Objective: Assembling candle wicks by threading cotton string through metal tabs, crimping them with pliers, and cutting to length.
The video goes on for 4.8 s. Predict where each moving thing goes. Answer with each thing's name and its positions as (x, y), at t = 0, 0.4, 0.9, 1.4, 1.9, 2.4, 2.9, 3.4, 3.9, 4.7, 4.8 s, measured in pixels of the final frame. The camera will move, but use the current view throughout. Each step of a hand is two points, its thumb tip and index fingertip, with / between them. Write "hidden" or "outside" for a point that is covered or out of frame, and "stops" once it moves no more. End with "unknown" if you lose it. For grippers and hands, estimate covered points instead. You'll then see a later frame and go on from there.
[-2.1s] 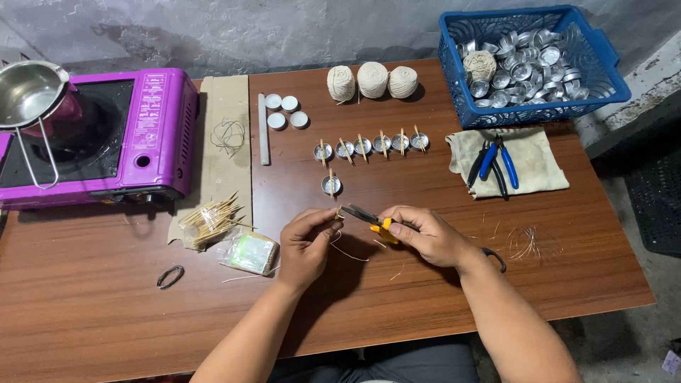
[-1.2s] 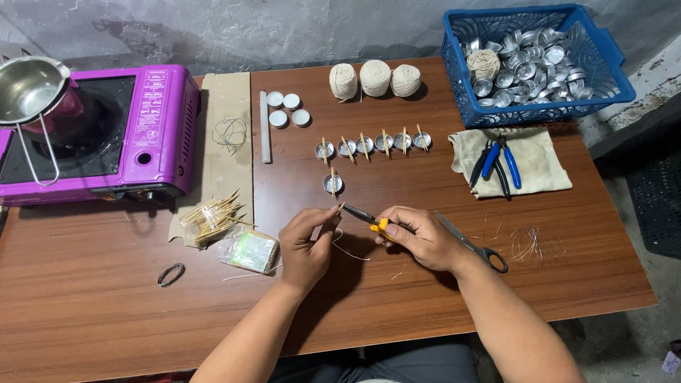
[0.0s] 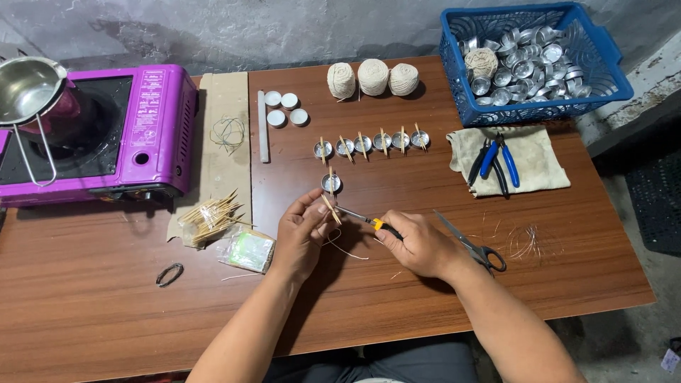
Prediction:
yellow-handled needle-nose pliers: (378, 223) (376, 221) (374, 222) (369, 227) (368, 224) (371, 220) (367, 227) (366, 226) (368, 223) (365, 229) (364, 229)
wooden stick wick holder: (332, 210) (336, 209) (334, 207) (327, 212) (328, 210) (335, 206) (330, 211) (319, 203) (333, 207) (322, 210) (318, 208)
left hand: (327, 206)/(321, 190) (340, 222)/(341, 216) (346, 218)/(336, 205) (325, 213)/(324, 204) (330, 217)/(330, 208) (338, 215)/(336, 210) (338, 213)/(336, 211) (320, 204)/(315, 193) (343, 220)/(334, 212) (312, 204)/(309, 189) (321, 206)/(316, 194)

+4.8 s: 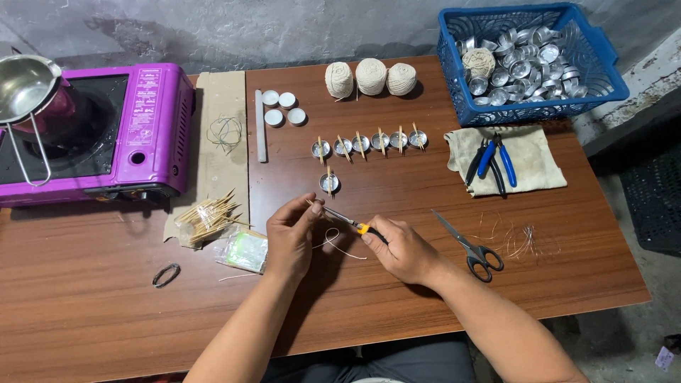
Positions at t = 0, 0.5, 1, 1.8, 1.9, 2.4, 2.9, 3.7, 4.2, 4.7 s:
yellow-handled needle-nose pliers: (363, 229) (368, 221) (366, 230) (366, 227) (364, 227) (368, 222) (366, 224) (392, 198) stops
wooden stick wick holder: (316, 207) (333, 206) (325, 211) (324, 206) (323, 207) (334, 208) (329, 208) (338, 214) (351, 219) (352, 219)
left hand: (320, 206)/(314, 194) (339, 216)/(327, 206) (324, 214)/(323, 208) (315, 200)/(318, 201) (316, 200)/(317, 200) (329, 211)/(332, 213) (338, 210)/(337, 212) (343, 224)/(343, 214) (355, 229)/(355, 223) (356, 230)/(356, 222)
right hand: (367, 235)/(372, 243) (370, 229)/(376, 238) (368, 227)/(367, 246) (368, 230)/(376, 244) (369, 231)/(377, 245) (371, 228)/(377, 240) (368, 231)/(373, 239) (387, 209)/(399, 205) (366, 230)/(366, 225) (362, 229)/(356, 222)

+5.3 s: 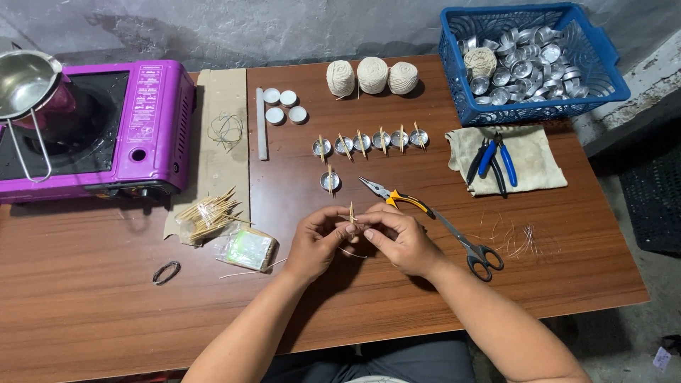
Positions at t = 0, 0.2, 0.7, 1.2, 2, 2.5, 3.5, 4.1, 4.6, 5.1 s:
left hand: (354, 226)/(352, 210) (352, 222)/(347, 208) (347, 215)/(345, 209) (358, 223)/(359, 222) (361, 231)/(363, 224) (363, 233)/(364, 223) (360, 229)/(361, 226) (361, 230)/(364, 230) stops
right hand: (365, 229)/(355, 221) (363, 233)/(351, 222) (362, 230)/(359, 211) (360, 231)/(357, 238) (365, 220)/(361, 218) (364, 223)/(362, 223) (505, 57)/(495, 55) (506, 71)/(501, 78) (499, 74)/(502, 68) (518, 53)/(518, 49)

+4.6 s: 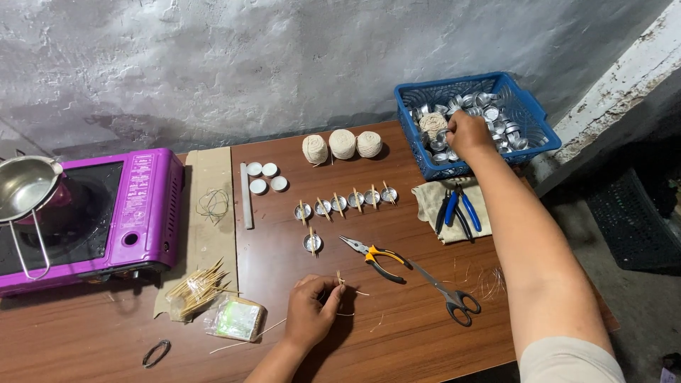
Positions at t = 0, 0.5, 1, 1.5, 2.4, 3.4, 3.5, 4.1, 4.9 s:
wooden stick wick holder: (340, 280) (340, 281) (340, 281) (338, 282) (337, 281) (328, 269) (338, 250) (333, 242) (335, 242)
aluminum tealight cup: hidden hidden (454, 120) (336, 234) stops
length of white wick string: (339, 314) (339, 314) (339, 314) (339, 314) (339, 314) (339, 314) (339, 314) (339, 314) (323, 297)
left hand: (343, 288)/(344, 288) (343, 288)/(343, 290) (343, 288)/(343, 289) (342, 289)/(341, 291) (341, 287)/(339, 287) (330, 278)/(327, 274) (329, 277)/(325, 274) (326, 279)/(324, 278) (306, 262)/(305, 268)
right hand: (449, 135)/(450, 129) (460, 118)/(459, 116) (455, 123)/(457, 117) (332, 234)/(339, 236) (349, 248)/(348, 225) (335, 281)/(329, 282) (339, 264)/(339, 272) (340, 253)/(344, 265) (352, 314)/(356, 309)

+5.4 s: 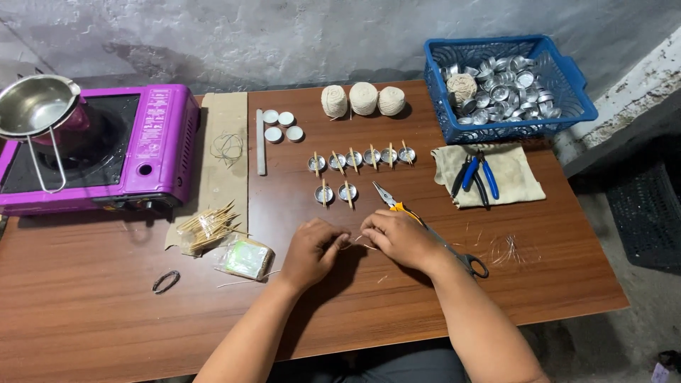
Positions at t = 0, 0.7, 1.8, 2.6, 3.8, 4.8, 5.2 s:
length of white wick string: (351, 244) (352, 246) (339, 241) (328, 248) stops
wooden stick wick holder: hidden hidden hidden hidden (230, 210) (319, 276) (326, 272)
left hand: (347, 236)/(348, 235) (347, 238)/(346, 232) (339, 234)/(341, 231) (240, 217)/(238, 211) (231, 218)/(229, 210) (322, 280)/(320, 266) (326, 276)/(326, 268)
right hand: (367, 232)/(364, 232) (369, 248)/(379, 249) (351, 235)/(347, 230) (353, 226)/(352, 225) (354, 230)/(352, 229) stops

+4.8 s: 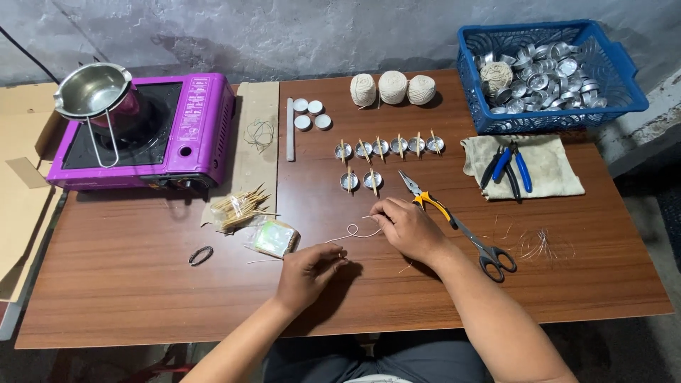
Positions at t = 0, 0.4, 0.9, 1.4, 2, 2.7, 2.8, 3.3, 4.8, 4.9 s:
length of white wick string: (351, 234) (352, 234) (364, 232) (374, 227) (370, 229) stops
wooden stick wick holder: (342, 257) (348, 254) (367, 210) (371, 216) (369, 212) (369, 216) (370, 213) (368, 216) (366, 209) (366, 210)
left hand: (344, 262)/(343, 248) (349, 259)/(349, 251) (374, 216)/(375, 207) (373, 227)/(377, 220) (370, 222)/(370, 207) (371, 223)/(372, 199) (370, 223)/(369, 194) (370, 221)/(373, 197) (365, 221)/(362, 217) (365, 221)/(362, 217)
right hand: (375, 218)/(374, 217) (375, 217)/(373, 218) (386, 201)/(384, 203) (378, 202)/(374, 205) (376, 206)/(370, 209) (374, 208)/(369, 211) (375, 208)/(369, 213) (373, 210)/(369, 212) (367, 208)/(367, 201) (366, 208)/(366, 201)

